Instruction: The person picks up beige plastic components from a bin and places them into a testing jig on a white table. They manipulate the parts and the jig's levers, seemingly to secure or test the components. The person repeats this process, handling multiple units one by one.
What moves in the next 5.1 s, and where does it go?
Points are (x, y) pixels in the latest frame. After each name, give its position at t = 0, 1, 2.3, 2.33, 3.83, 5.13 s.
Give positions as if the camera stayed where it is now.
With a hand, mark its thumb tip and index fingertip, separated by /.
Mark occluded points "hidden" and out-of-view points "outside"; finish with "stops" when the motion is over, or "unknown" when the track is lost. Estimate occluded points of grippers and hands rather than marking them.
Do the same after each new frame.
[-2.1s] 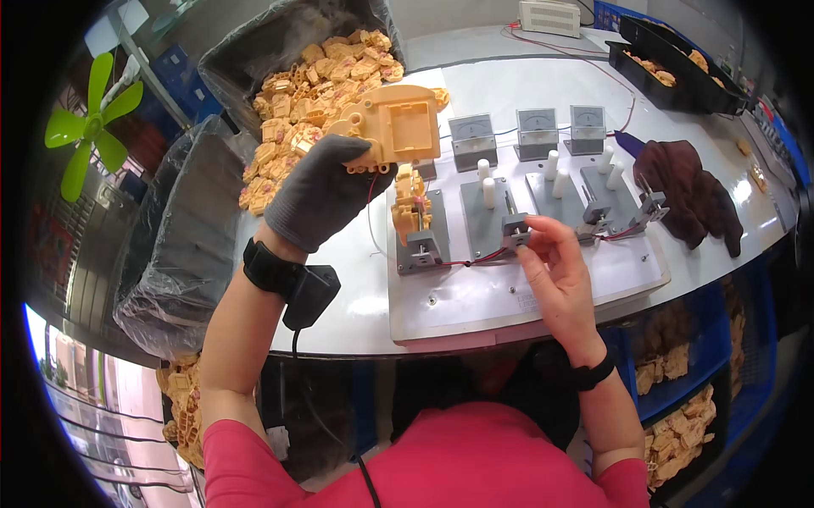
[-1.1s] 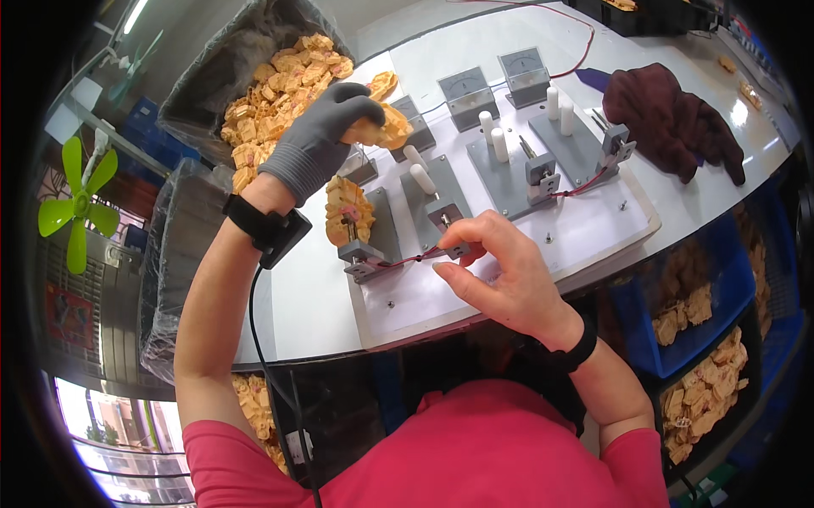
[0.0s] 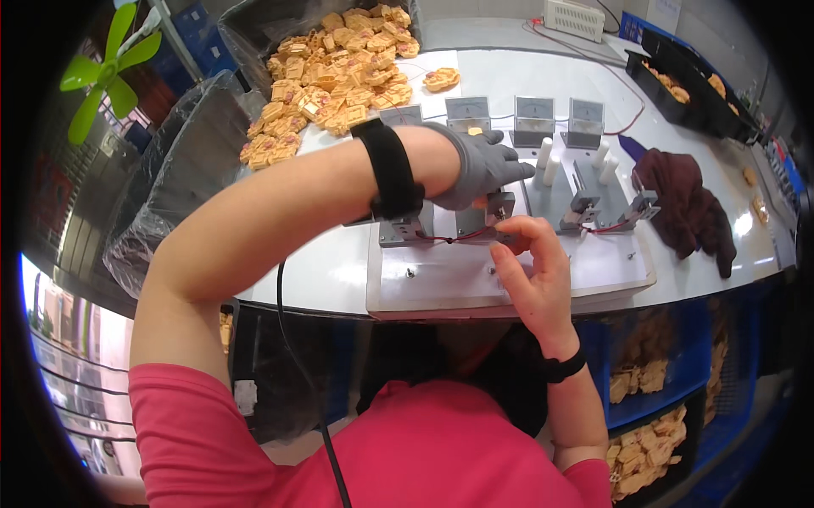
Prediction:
beige plastic gearbox: (476, 132) (481, 170) stops
beige plastic gearbox: hidden (360, 120) (497, 86) (500, 87) (553, 157) (560, 168)
left hand: (460, 181)/(526, 165) (357, 140)/(356, 108) (480, 65)/(496, 65) (486, 62)/(499, 69) (575, 159)/(559, 128) (330, 251)/(330, 234)
right hand: (491, 250)/(502, 224) (528, 264)/(536, 257) (581, 230)/(594, 207) (581, 232)/(594, 208) (573, 243)/(587, 228) (567, 264)/(572, 250)

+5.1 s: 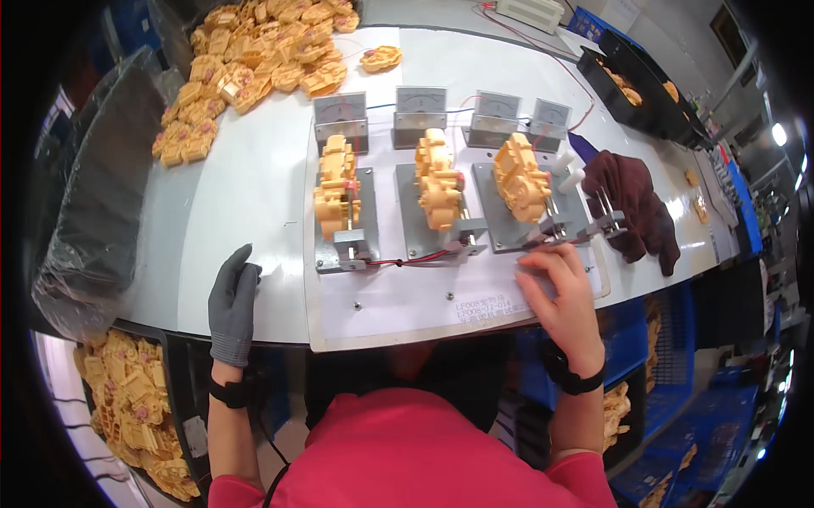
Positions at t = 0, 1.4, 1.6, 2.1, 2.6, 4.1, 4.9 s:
left hand: (251, 270)/(248, 248) (260, 279)/(259, 256) (260, 279)/(259, 257) (260, 279)/(260, 257) stops
right hand: (523, 279)/(528, 264) (537, 287)/(538, 276) unknown

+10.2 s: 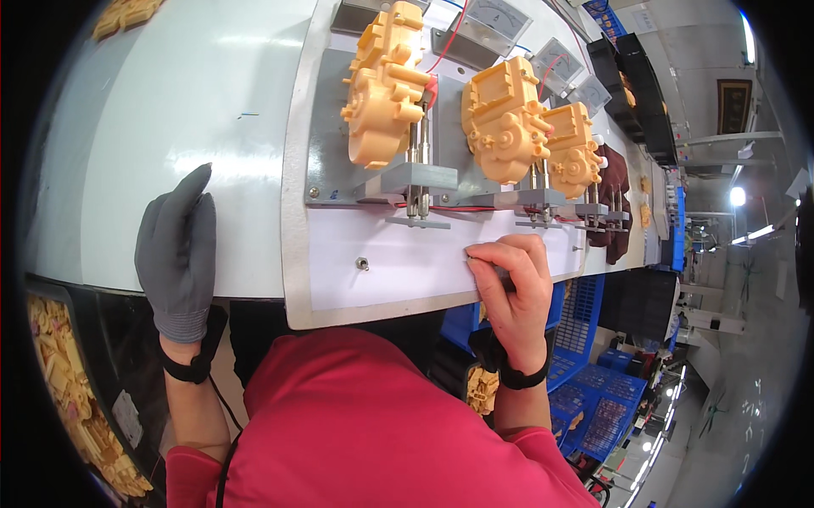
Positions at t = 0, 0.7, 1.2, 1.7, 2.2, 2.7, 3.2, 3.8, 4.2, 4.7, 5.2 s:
left hand: (199, 205)/(201, 167) (190, 203)/(194, 167) (190, 201)/(195, 166) (190, 205)/(195, 169) (360, 277)/(362, 254) (367, 266)/(359, 256) (388, 265)/(373, 254) (385, 248)/(368, 239) (383, 244)/(364, 238) (358, 259)/(349, 248) (348, 264)/(349, 251)
right hand: (467, 266)/(474, 252) (519, 258)/(531, 241) (534, 254)/(536, 246) (544, 251)/(543, 240) (522, 278)/(522, 271) (505, 260)/(503, 254) (500, 240)/(506, 225) (478, 242)/(485, 235) (476, 243)/(485, 239) (470, 259)/(474, 246) (474, 258)/(475, 249)

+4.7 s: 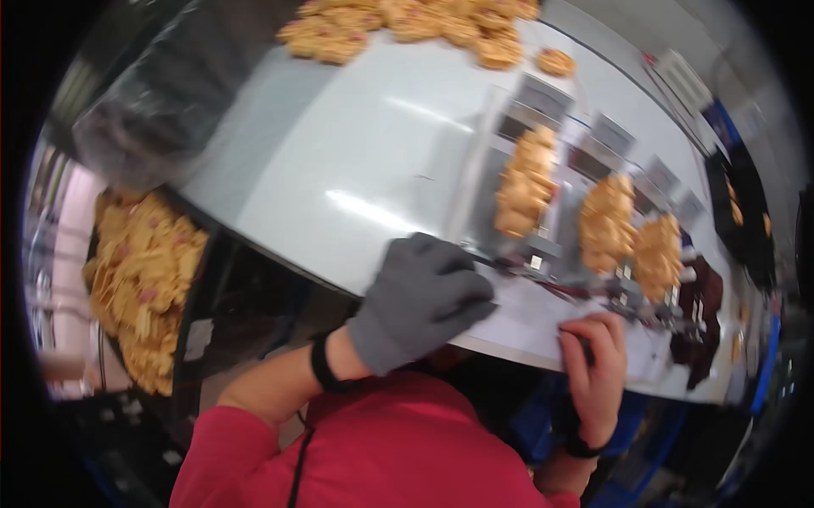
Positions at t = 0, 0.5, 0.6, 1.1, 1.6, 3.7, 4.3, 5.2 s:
left hand: (482, 308)/(480, 295) (474, 308)/(479, 297) (474, 308)/(478, 296) (476, 305)/(479, 295) (477, 308)/(479, 297) (475, 306)/(482, 295) (472, 301)/(478, 291) (490, 147)/(485, 124)

